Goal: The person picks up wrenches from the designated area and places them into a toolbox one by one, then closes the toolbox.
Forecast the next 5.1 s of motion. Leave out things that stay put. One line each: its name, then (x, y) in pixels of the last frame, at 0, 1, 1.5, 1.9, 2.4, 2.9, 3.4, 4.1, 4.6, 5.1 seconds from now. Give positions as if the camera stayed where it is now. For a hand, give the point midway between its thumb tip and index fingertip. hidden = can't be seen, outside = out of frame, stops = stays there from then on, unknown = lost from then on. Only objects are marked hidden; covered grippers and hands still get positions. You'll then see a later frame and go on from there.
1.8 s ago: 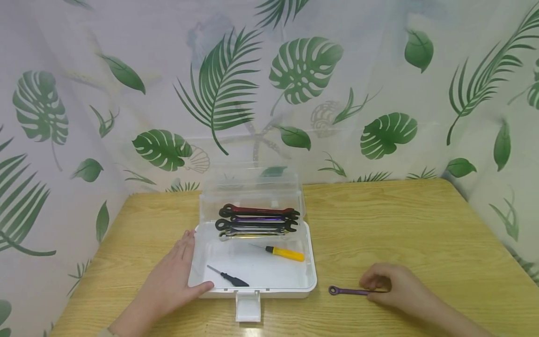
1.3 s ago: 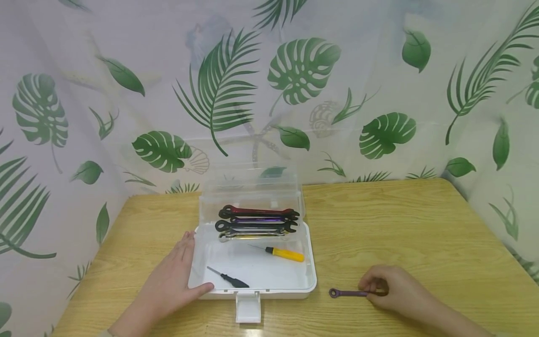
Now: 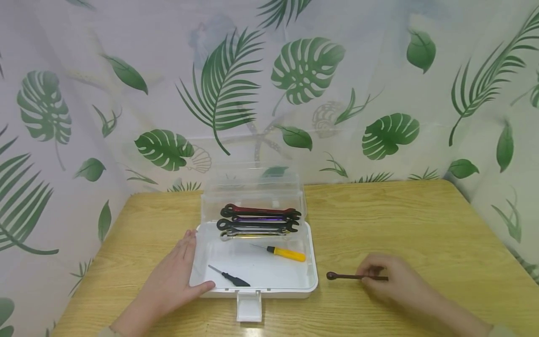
purple metallic ratchet wrench: (357, 277) (335, 241) (316, 228) (298, 221) (276, 216) (262, 215) (256, 212) stops
right hand: (359, 270) (340, 237) (323, 225) (308, 218) (289, 213) (277, 214) (273, 215) (270, 214) (273, 212) (286, 200)

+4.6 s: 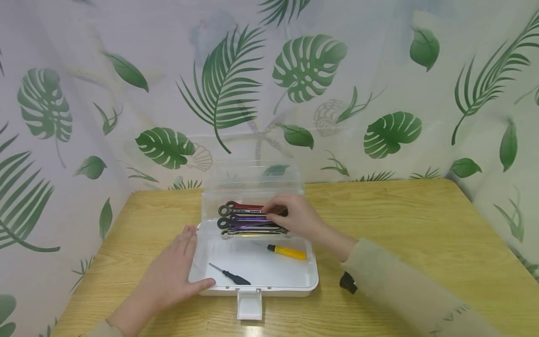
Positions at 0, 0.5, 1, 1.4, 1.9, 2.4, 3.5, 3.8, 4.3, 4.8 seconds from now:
left hand: (219, 247) (213, 216) (209, 192) (212, 191) (218, 194) (218, 192) (218, 189) (218, 189) (213, 189) (206, 192)
right hand: (274, 211) (287, 199) (304, 180) (310, 183) (307, 189) (307, 188) (306, 186) (306, 184) (308, 185) (310, 188)

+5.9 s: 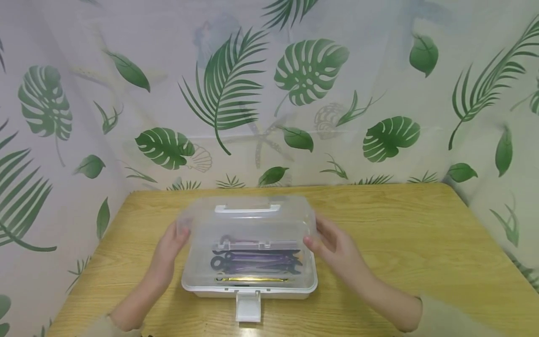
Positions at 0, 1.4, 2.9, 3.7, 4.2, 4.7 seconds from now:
left hand: (204, 215) (216, 250) (234, 265) (247, 275) stops
right hand: (311, 219) (309, 253) (289, 270) (270, 276) (266, 279) (263, 281)

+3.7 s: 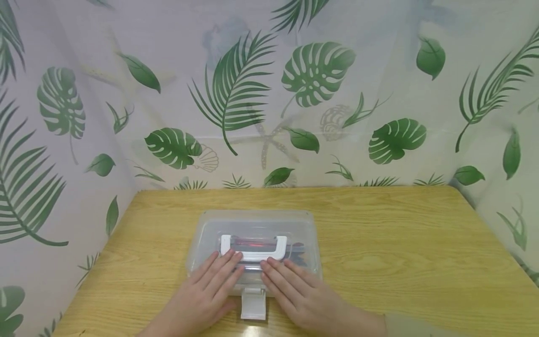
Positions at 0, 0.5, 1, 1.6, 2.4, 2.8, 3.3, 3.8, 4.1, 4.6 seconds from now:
left hand: (253, 273) (255, 268) (256, 272) (256, 272) (255, 267) (252, 262) stops

